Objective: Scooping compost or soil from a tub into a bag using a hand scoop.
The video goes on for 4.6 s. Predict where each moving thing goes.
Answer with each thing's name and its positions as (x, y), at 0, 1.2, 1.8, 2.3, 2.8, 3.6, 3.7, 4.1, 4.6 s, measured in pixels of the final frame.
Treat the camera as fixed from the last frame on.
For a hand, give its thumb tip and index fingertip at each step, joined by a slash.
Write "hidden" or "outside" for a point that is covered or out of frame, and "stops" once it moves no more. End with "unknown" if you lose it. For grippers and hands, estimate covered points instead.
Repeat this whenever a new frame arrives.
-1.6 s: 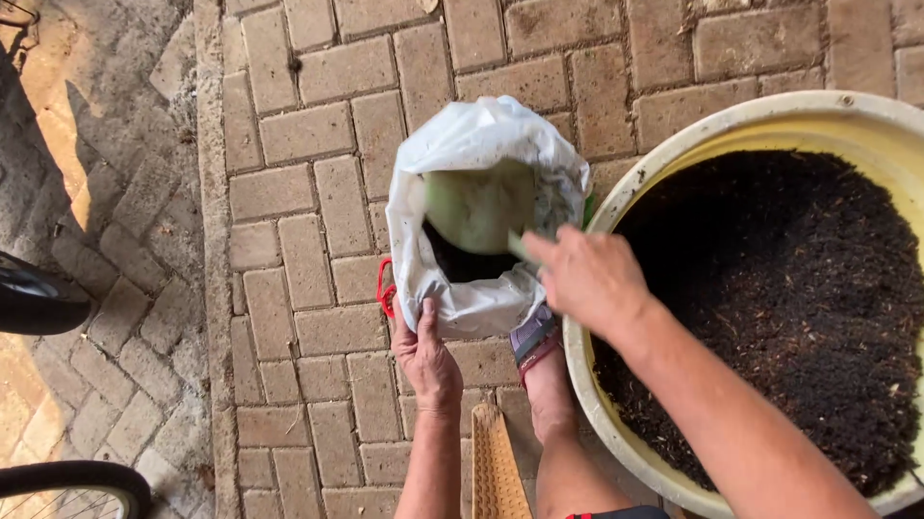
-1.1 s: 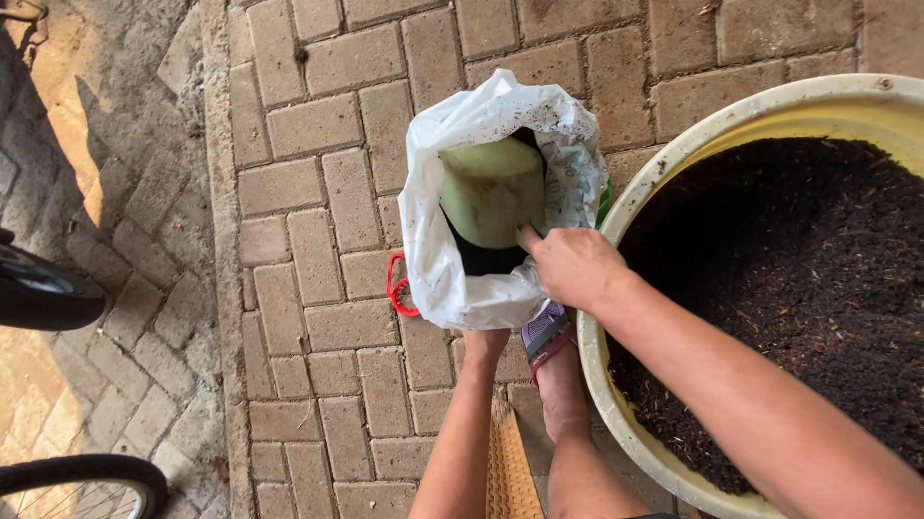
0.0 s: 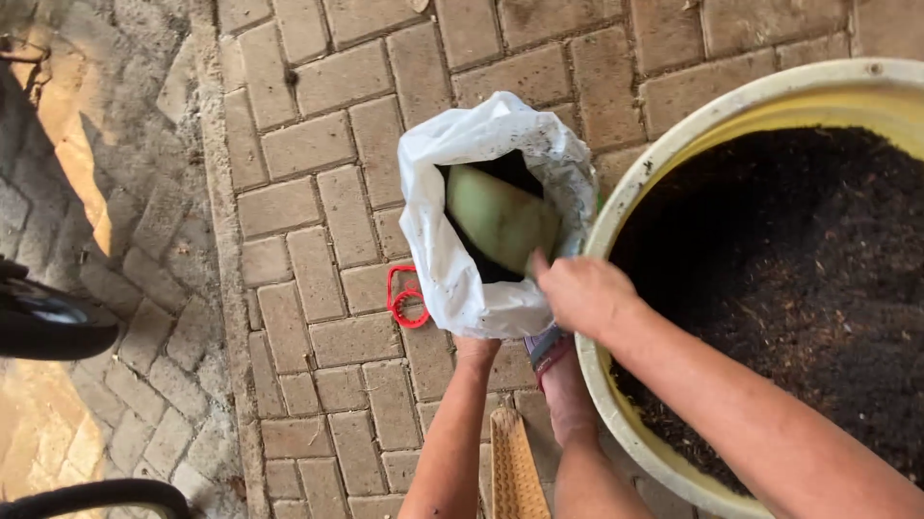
pale green plastic hand scoop: (505, 225) (520, 267) (816, 411) outside (915, 448) (717, 297) (709, 344) (782, 278) (784, 182)
large yellow tub of soil: (808, 296) (808, 296) (804, 315) (794, 311) (797, 316) (804, 298) (793, 311) (800, 313) (809, 322)
left hand: (489, 285)/(480, 277) (540, 365)/(529, 343) (552, 310)/(551, 327) (548, 310)/(547, 328) (549, 315)/(550, 333) (545, 317)/(543, 330) (544, 316)/(542, 330) (543, 322)/(544, 334) (542, 328)/(540, 337)
right hand: (561, 298)/(538, 252) (541, 331)/(528, 309) outside/(864, 467) outside outside (736, 388)/(725, 360) (763, 435)/(745, 396) (852, 340)/(839, 286) (751, 187)/(847, 153)

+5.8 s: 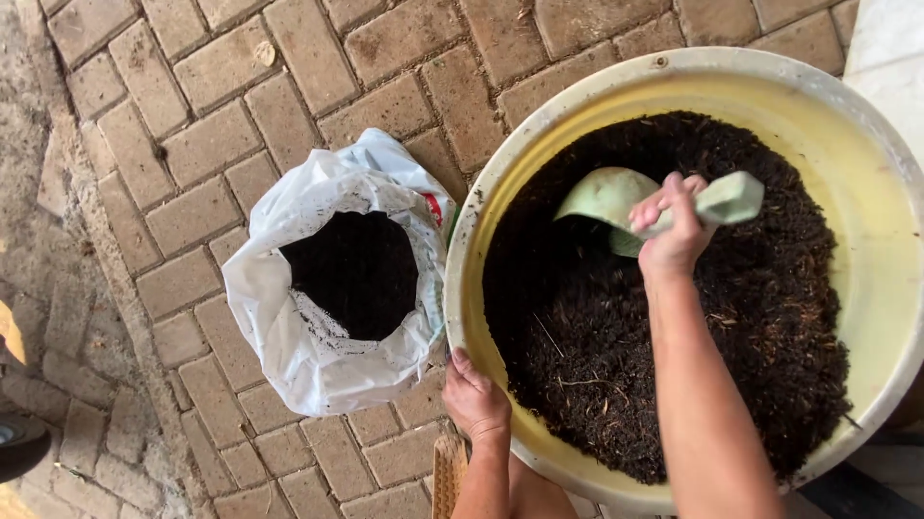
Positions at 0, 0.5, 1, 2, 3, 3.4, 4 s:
pale green plastic hand scoop: (628, 205) (618, 212) (640, 221) (644, 264) (653, 329) (644, 200) (658, 310)
right hand: (658, 192)/(663, 217) (667, 199)/(668, 225) (694, 211)/(679, 240) (740, 243)/(713, 282) (637, 362)/(650, 373) (645, 194)/(656, 207) (670, 305)/(669, 328)

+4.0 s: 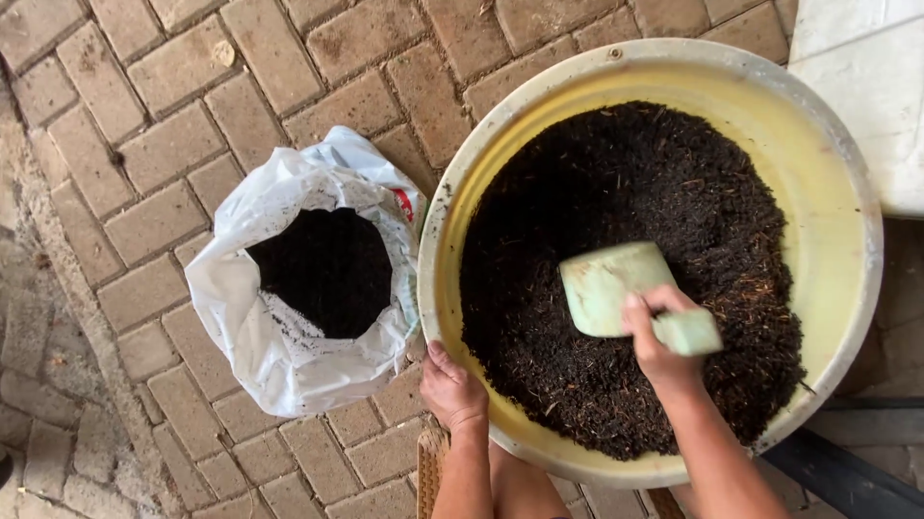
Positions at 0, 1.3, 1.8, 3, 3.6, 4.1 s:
pale green plastic hand scoop: (624, 293) (662, 291) (633, 287) (659, 343) (623, 252) (721, 271)
right hand: (635, 287)/(635, 309) (692, 260)/(691, 293) (659, 260)/(660, 284) (711, 327)/(716, 353) (678, 246)/(684, 272) (773, 272)/(764, 296)

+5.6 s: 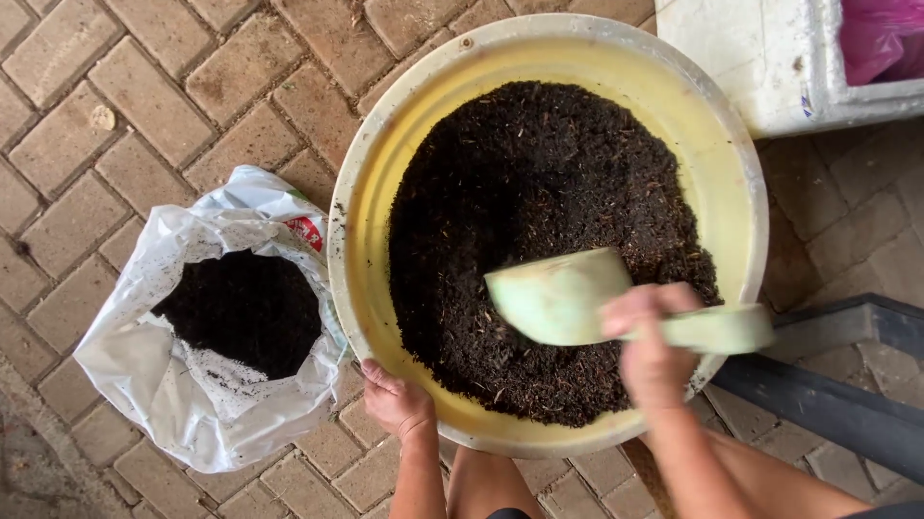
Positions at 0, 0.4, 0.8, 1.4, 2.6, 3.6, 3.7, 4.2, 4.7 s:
pale green plastic hand scoop: (580, 301) (732, 353) (639, 220) (644, 296) (592, 212) (625, 213) (609, 222) (629, 225) (619, 218)
large yellow tub of soil: (549, 235) (567, 231) (572, 216) (558, 239) (567, 238) (566, 229) (572, 231) (564, 236) (563, 226)
right hand: (646, 291)/(635, 322) (824, 351)/(837, 378) (733, 187)/(739, 229) (760, 288)/(747, 317) (588, 200)/(593, 202) (693, 200)/(671, 233) (636, 215)/(626, 238) (679, 212)/(653, 244) (692, 205)/(666, 238)

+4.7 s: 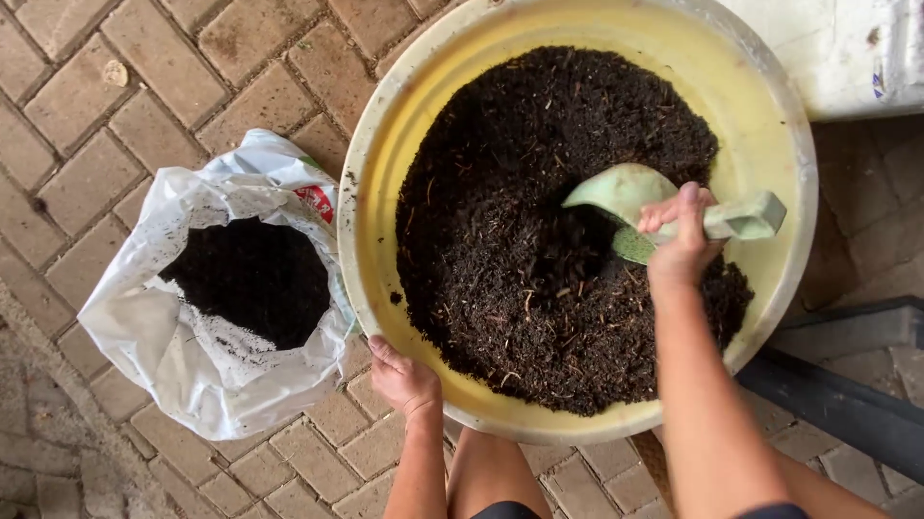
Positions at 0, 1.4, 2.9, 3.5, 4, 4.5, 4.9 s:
pale green plastic hand scoop: (638, 202) (654, 254) (650, 239) (653, 219) (641, 218) (640, 226) (613, 234)
right hand: (718, 189)/(687, 224) (711, 238)/(701, 273) (678, 205)/(684, 227) (701, 182)/(710, 220) (677, 176)/(685, 208) (667, 183)/(676, 212) (637, 210)/(643, 231)

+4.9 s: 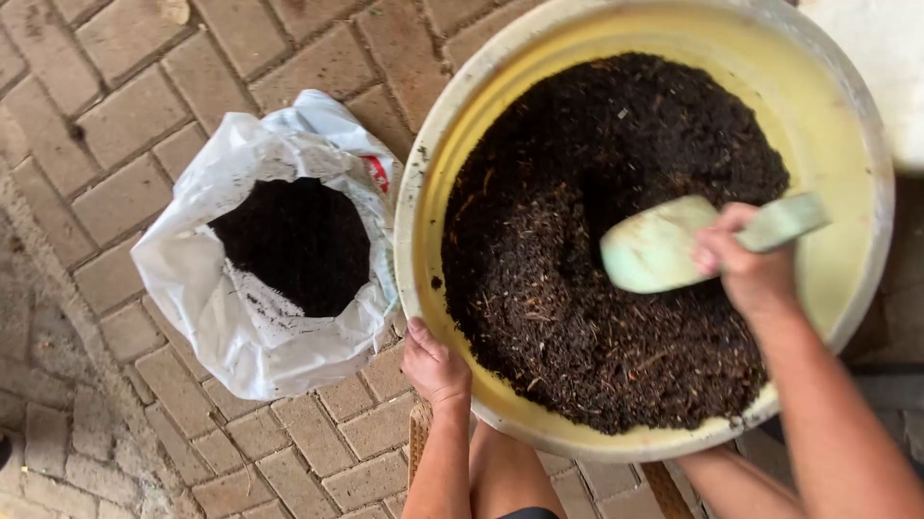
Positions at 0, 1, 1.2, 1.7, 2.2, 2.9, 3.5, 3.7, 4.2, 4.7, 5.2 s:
pale green plastic hand scoop: (676, 244) (643, 269) (605, 248) (683, 197) (707, 212) (641, 219) (660, 238) (681, 189) (703, 269) (621, 298) (719, 207)
large yellow tub of soil: (644, 223) (624, 226) (619, 227) (630, 232) (639, 230) (640, 210) (646, 228) (650, 217) (647, 222) (629, 226) (627, 232)
right hand: (705, 222)/(709, 245) (744, 303)/(740, 323) (654, 267)/(648, 290) (704, 197)/(705, 218) (744, 198)/(745, 225) (670, 218)/(672, 237) (678, 216)/(688, 231) (707, 158)/(719, 171) (780, 264)/(797, 286) (697, 326)/(703, 354) (774, 204)/(777, 233)

